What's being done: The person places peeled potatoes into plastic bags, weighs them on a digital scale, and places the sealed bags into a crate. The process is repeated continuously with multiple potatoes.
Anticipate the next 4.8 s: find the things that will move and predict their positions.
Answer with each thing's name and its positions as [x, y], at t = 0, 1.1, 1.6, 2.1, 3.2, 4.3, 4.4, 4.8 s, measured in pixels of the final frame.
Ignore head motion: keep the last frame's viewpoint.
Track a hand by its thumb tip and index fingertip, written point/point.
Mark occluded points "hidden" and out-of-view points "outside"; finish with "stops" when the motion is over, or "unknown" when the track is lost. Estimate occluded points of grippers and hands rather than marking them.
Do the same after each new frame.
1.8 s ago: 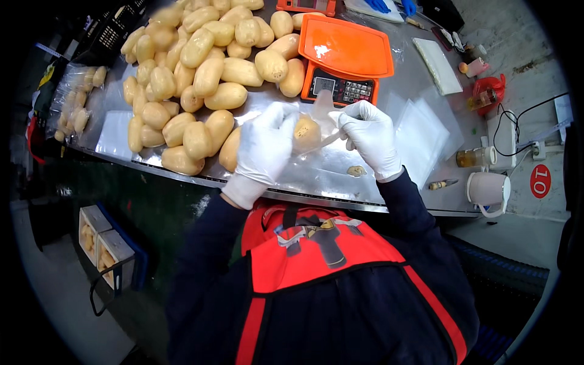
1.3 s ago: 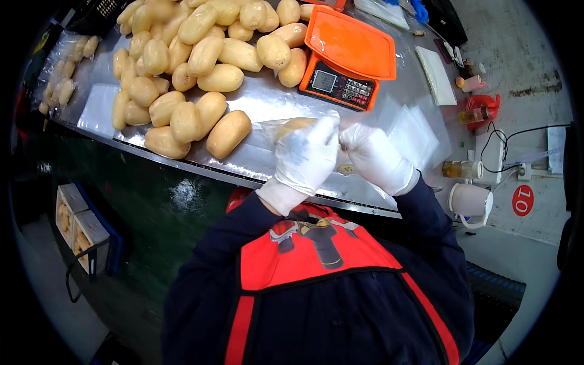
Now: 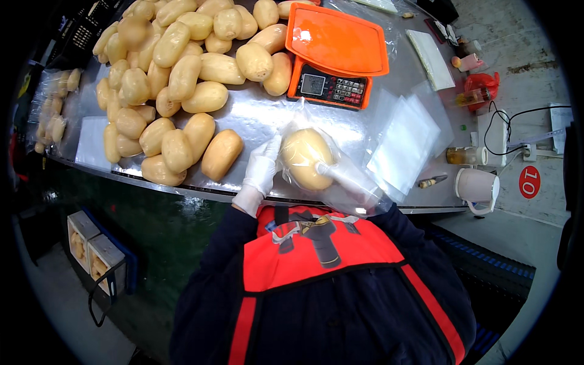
clear plastic bag: [324, 162] [290, 138] [294, 146] [286, 134] [265, 142] [289, 141] [287, 140] [284, 123]
peeled potato: [307, 159] [288, 120] [281, 124] [274, 116] hidden [271, 121] [271, 121] [265, 118]
peeled potato: [130, 123] [130, 123] [130, 123] [130, 123] [122, 120] [302, 150] [302, 143] [292, 129]
left hand: [276, 136]/[284, 136] [294, 178]/[290, 154] [308, 189]/[311, 181] [298, 175]/[296, 157] [292, 163]/[293, 152] [304, 186]/[306, 152] [303, 183]/[308, 148] [286, 149]/[287, 121]
right hand: [319, 163]/[310, 137] [293, 124]/[286, 116] [275, 137]/[273, 131] [270, 126]/[271, 127] [111, 126]/[122, 117] [315, 141]/[301, 142] [309, 141]/[299, 135] [288, 145]/[296, 131]

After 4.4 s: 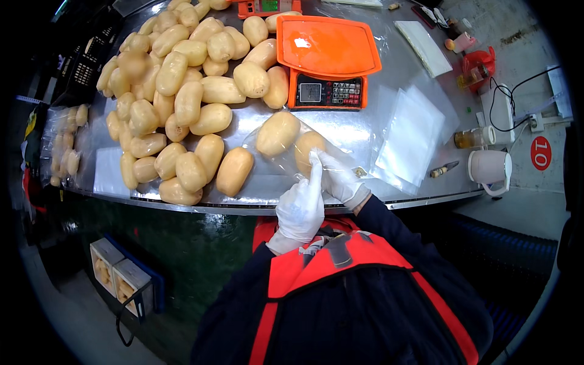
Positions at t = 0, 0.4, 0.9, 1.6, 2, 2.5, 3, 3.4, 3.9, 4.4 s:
clear plastic bag: [294, 151] [289, 134] [334, 166] [414, 313] [381, 283] hidden hidden hidden hidden hidden
peeled potato: [277, 133] [271, 132] [296, 161] [400, 305] [369, 284] hidden hidden hidden hidden hidden
peeled potato: [309, 151] [298, 140] [319, 159] [404, 319] [379, 286] hidden hidden hidden hidden hidden
clear plastic bag: hidden hidden hidden hidden hidden [418, 150] [412, 134] [402, 156] stops
left hand: [314, 189]/[314, 156] [292, 159]/[290, 133] [305, 154]/[317, 133] [424, 277]/[428, 265] [383, 281]/[392, 272] [337, 245]/[344, 228] [269, 209]/[273, 194] [292, 191]/[297, 177] [357, 182]/[357, 174] [366, 177]/[362, 172]
right hand: [315, 149]/[305, 144] [295, 155]/[301, 141] [333, 191]/[387, 152] [415, 320]/[417, 316] [385, 286]/[383, 284] [416, 208]/[421, 200] [402, 157]/[402, 161] [400, 160]/[406, 154] [402, 156]/[406, 162] [405, 151]/[407, 156]

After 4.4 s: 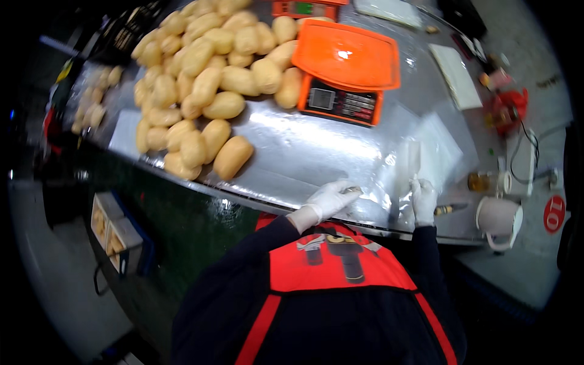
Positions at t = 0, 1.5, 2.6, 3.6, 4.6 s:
clear plastic bag: [401, 178] [120, 148] [120, 176] [225, 134] [244, 124]
long peeled potato: [234, 158] [235, 166] [353, 53] stops
left hand: [360, 194]/[358, 189] [124, 160]/[114, 141] [125, 186]/[111, 167] [237, 164]/[241, 132] [246, 168]/[254, 140]
right hand: [411, 177]/[412, 183] [249, 171]/[236, 147] [222, 131]/[229, 101] [244, 169]/[256, 159] [271, 180]/[274, 171]

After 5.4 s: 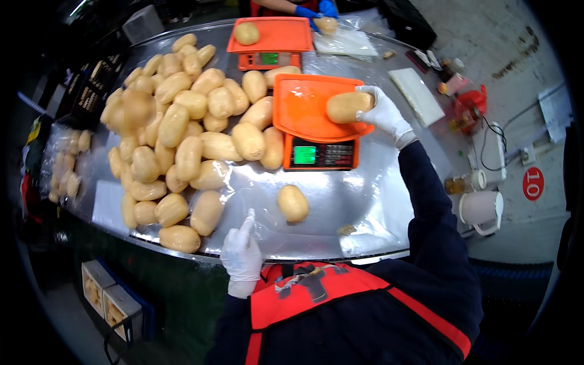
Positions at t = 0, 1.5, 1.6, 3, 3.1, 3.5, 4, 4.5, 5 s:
clear plastic bag: [233, 196] [250, 206] [247, 201] [234, 208] [234, 211] [249, 220] [259, 218] [262, 219] [267, 218]
long peeled potato: [349, 107] [293, 218] [291, 218] [241, 195] [236, 199] [237, 200] [247, 198] stops
peeled potato: [293, 203] [293, 203] [293, 203] [293, 203] [293, 203] [293, 203] [293, 203] [293, 202] [326, 267]
left hand: [249, 235]/[252, 212] [291, 229]/[290, 199] [292, 230]/[292, 200] [284, 245]/[282, 241] [287, 248]/[285, 246] [293, 255]/[291, 255] [286, 252]/[289, 247] [270, 248]/[277, 227] [277, 239]/[278, 218]
right hand: [355, 112]/[359, 87] [302, 233]/[299, 226] [301, 234]/[299, 225] [243, 214]/[241, 204] [237, 226]/[236, 208] [235, 229]/[232, 213] [259, 228]/[254, 221] [298, 212]/[304, 190] [339, 256]/[306, 245]

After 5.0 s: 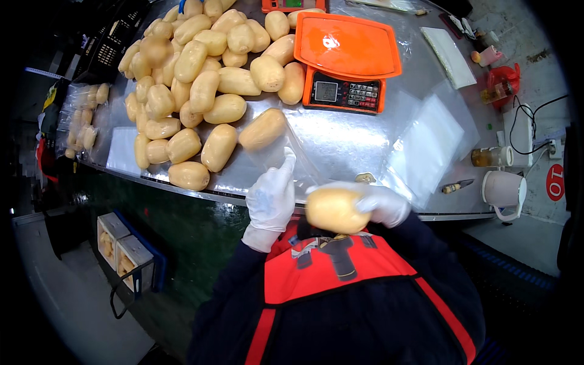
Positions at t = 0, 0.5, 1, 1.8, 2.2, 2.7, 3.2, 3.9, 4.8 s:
clear plastic bag: [278, 151] [280, 150] [276, 152] [271, 148] [268, 153] [271, 164] [285, 160] [393, 339] [404, 327]
long peeled potato: [262, 130] [262, 130] [262, 130] [262, 130] [262, 130] [262, 130] [257, 156] [377, 318] [402, 326]
peeled potato: [337, 210] [329, 184] [312, 186] [291, 160] [275, 150] [270, 156] [277, 165] [385, 342] [410, 326]
left hand: [288, 175]/[291, 150] [294, 188]/[296, 153] [293, 192]/[298, 160] [291, 196]/[308, 162] [288, 202]/[310, 182] [285, 207]/[306, 197] [268, 171]/[279, 122] [405, 308]/[418, 293] [382, 301]/[394, 297]
right hand: [353, 198]/[318, 184] [347, 166]/[319, 170] [314, 173]/[315, 166] [305, 161]/[299, 153] [276, 157]/[291, 134] [276, 168]/[282, 156] [332, 207]/[369, 165] [392, 335]/[394, 333] [412, 261]/[428, 254]

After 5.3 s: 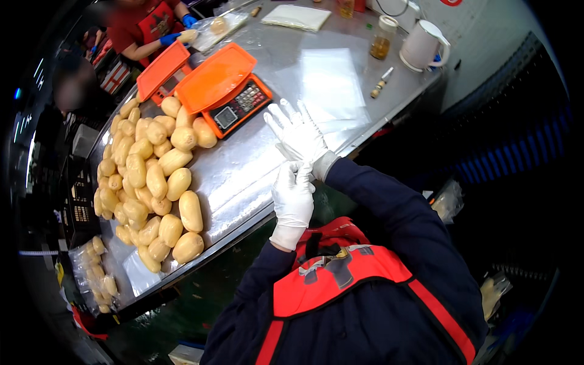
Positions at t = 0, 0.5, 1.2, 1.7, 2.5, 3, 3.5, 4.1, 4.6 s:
peeled potato: [183, 139] [183, 139] [183, 139] [183, 139] [183, 139] [183, 139] [178, 143] [217, 73] [223, 72]
left hand: [310, 166]/[307, 169] [284, 155]/[276, 156] [215, 137]/[207, 130] [212, 144]/[208, 145] [225, 146]/[222, 145] [247, 175]/[247, 177] [260, 202]/[256, 203] [224, 184]/[222, 185] [207, 137]/[203, 141]
right hand: [281, 140]/[266, 118] [248, 124]/[253, 111] [208, 90]/[208, 84] [202, 87]/[201, 84] [187, 80]/[185, 76] [217, 129]/[210, 114] [174, 135]/[175, 135] [219, 86]/[211, 64] [283, 101]/[282, 82]

